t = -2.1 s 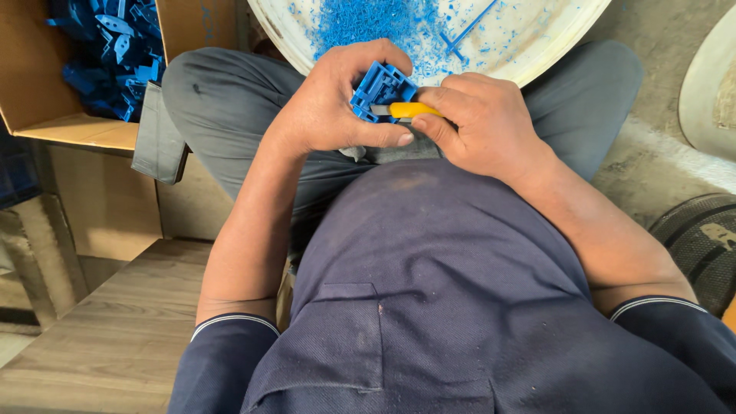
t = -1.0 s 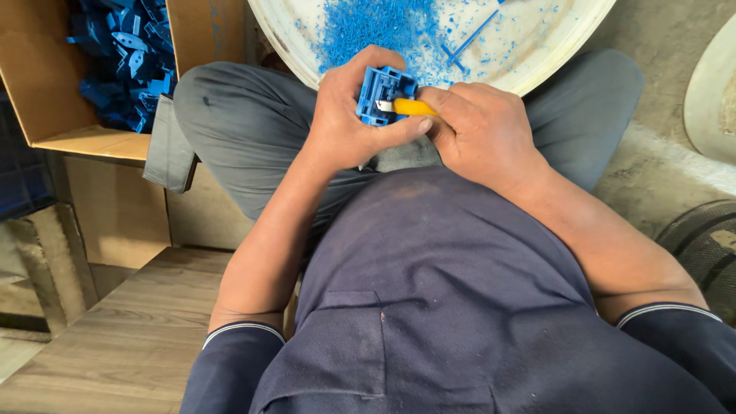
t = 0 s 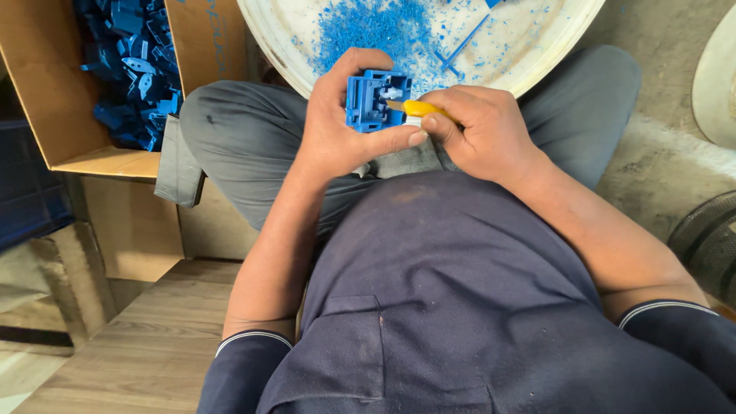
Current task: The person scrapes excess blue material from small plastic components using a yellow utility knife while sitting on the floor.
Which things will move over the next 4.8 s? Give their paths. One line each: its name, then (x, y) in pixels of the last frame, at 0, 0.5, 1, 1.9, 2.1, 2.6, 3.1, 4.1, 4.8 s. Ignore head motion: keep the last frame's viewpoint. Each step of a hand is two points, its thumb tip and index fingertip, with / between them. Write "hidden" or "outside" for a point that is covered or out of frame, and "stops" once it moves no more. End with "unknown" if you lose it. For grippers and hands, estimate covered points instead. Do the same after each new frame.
yellow utility knife: (425, 110) (422, 113) (419, 111) (420, 111) (420, 111) (418, 101) (420, 102) (416, 101) (419, 89)
left hand: (421, 135)/(392, 75) (416, 142)/(395, 80) (417, 131)/(391, 80) (419, 128)/(392, 83) (419, 127)/(392, 81) (420, 116)/(391, 71) (402, 113)/(398, 69) (401, 114)/(401, 73) (430, 110)/(396, 69)
right hand: (421, 118)/(421, 103) (412, 125)/(419, 108) (413, 123)/(416, 104) (414, 124)/(416, 104) (412, 123)/(416, 102) (421, 111)/(416, 94) (424, 102)/(427, 100) (421, 104)/(429, 107) (430, 99)/(418, 61)

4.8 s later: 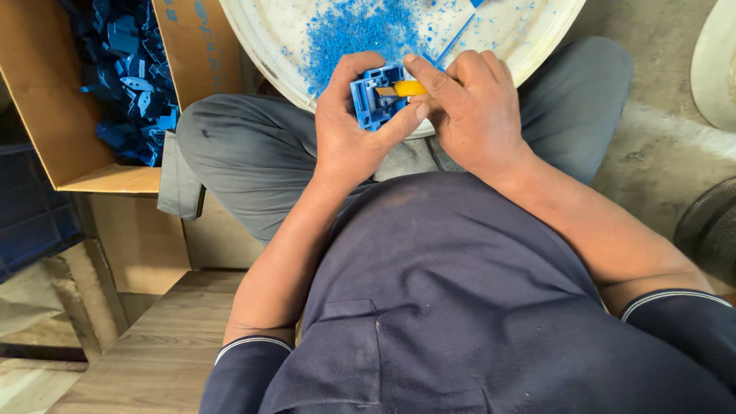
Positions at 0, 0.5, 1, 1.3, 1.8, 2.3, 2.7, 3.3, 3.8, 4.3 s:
yellow utility knife: (411, 89) (409, 96) (407, 96) (404, 103) (413, 92) (417, 88) (413, 91) (421, 94) stops
right hand: (422, 98)/(407, 60) (427, 99)/(422, 103) (426, 105)/(418, 102) (426, 110)/(418, 105) (423, 104)/(416, 89) (425, 99)/(419, 86) (427, 103)/(418, 87) (432, 101)/(424, 90) (434, 106)/(426, 90) (435, 107)/(422, 85)

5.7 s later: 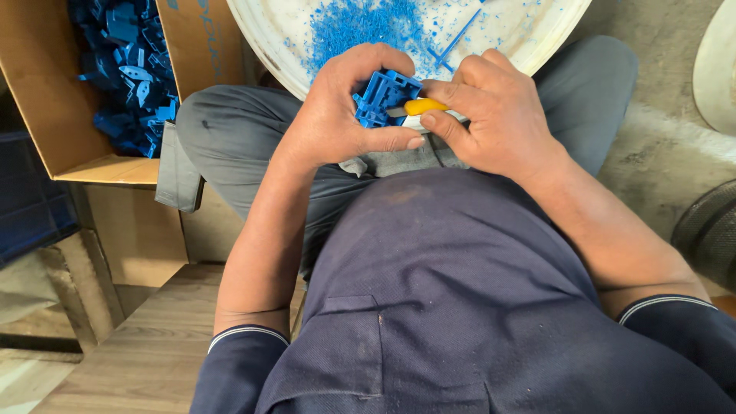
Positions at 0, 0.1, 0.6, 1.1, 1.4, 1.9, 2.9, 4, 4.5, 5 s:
blue plastic housing: (384, 98) (385, 99) (305, 166) (363, 61) (346, 47) (331, 0) outside (406, 15) (422, 25) (427, 30)
yellow utility knife: (425, 106) (425, 107) (390, 171) (479, 72) (483, 47) outside outside outside (469, 24) (475, 21)
grey cloth rag: (403, 160) (403, 160) (403, 160) (403, 160) (403, 160) (403, 160) (468, 85) (458, 141) stops
left hand: (417, 142)/(409, 74) (417, 146)/(408, 80) (336, 189)/(323, 143) (398, 79)/(378, 47) (373, 68)/(355, 22) (357, 8)/(346, 1) (502, 11)/outside (432, 48)/outside (444, 66)/(436, 1) (448, 67)/(440, 5)
right hand: (423, 121)/(425, 90) (420, 121)/(422, 93) (364, 187)/(367, 167) (433, 96)/(435, 75) (447, 55)/(433, 55) outside (474, 84)/(514, 62) (511, 12)/outside (486, 46)/(486, 36) (476, 52)/(475, 29)

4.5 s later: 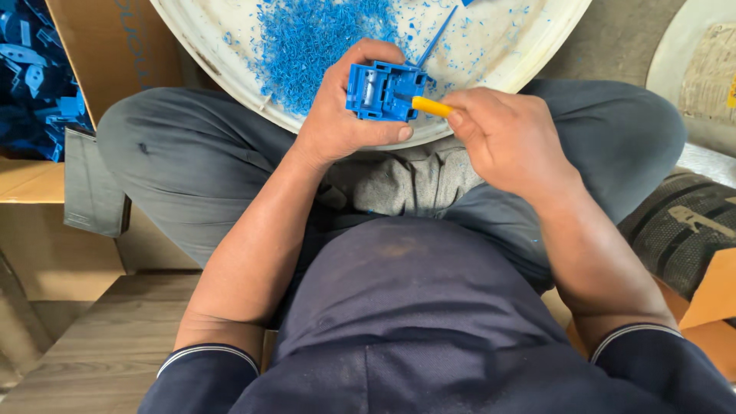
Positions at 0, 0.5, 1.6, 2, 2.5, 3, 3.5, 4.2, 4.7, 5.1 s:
blue plastic housing: (385, 91) (390, 91) (397, 97) (326, 144) (334, 150) (351, 119) (453, 32) (327, 31) (376, 51) outside
yellow utility knife: (434, 107) (440, 106) (459, 110) (430, 127) (435, 99) (468, 79) (531, 59) (387, 35) (432, 43) outside
left hand: (409, 135)/(399, 67) (412, 128)/(403, 67) (419, 139)/(410, 76) (352, 171)/(322, 123) (356, 171)/(327, 135) (393, 128)/(375, 85) (467, 73)/outside (351, 67)/(330, 2) (397, 87)/(379, 22) (340, 36)/outside
right hand: (450, 115)/(450, 104) (440, 120)/(439, 97) (460, 116)/(463, 105) (421, 145)/(413, 122) (399, 111)/(392, 93) (434, 84)/(430, 63) (515, 69)/(523, 49) (379, 46)/(388, 15) (419, 59)/(427, 43) outside

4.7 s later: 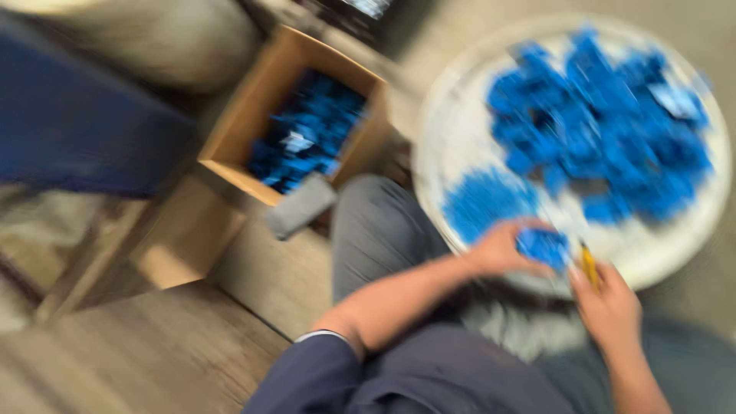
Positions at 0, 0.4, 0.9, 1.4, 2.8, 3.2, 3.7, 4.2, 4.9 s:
blue plastic housing: (543, 247) (536, 202) (543, 247) (559, 260) (539, 240) (536, 233) (533, 240) (528, 262) (529, 263)
yellow utility knife: (589, 266) (583, 225) (579, 259) (585, 268) (566, 255) (561, 266) (585, 266) (568, 269) (565, 270)
left hand: (548, 275)/(553, 234) (539, 231)/(552, 185) (537, 263)/(554, 226) (558, 275)/(565, 254) (533, 245)/(549, 225) (530, 239)/(544, 217) (545, 236)/(544, 222) (548, 241)/(549, 240) (547, 242)/(548, 242)
right hand: (569, 268)/(576, 262) (569, 226)/(569, 216) (553, 263)/(572, 246) (571, 254)/(571, 243) (567, 255)/(566, 253) (563, 268)/(561, 264) (568, 265)/(576, 258) (536, 265)/(560, 266) (535, 264)/(561, 269)

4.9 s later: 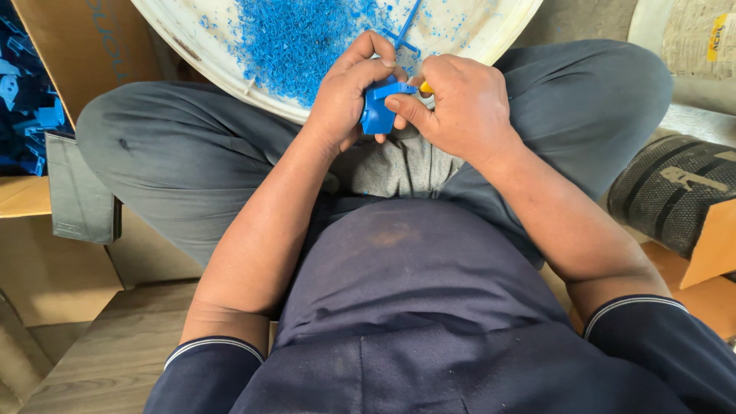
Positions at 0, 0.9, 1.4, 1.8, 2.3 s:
blue plastic housing: (383, 106) (382, 102) (380, 81) (381, 89) (379, 88)
left hand: (386, 62)/(388, 59) (380, 49)/(386, 56) (361, 40)/(373, 55) (373, 42)/(371, 62) (370, 44)/(369, 57)
right hand: (387, 106)/(422, 87) (398, 94)/(413, 75) (396, 96)/(414, 77) (385, 111)/(424, 82) (384, 108)/(424, 94)

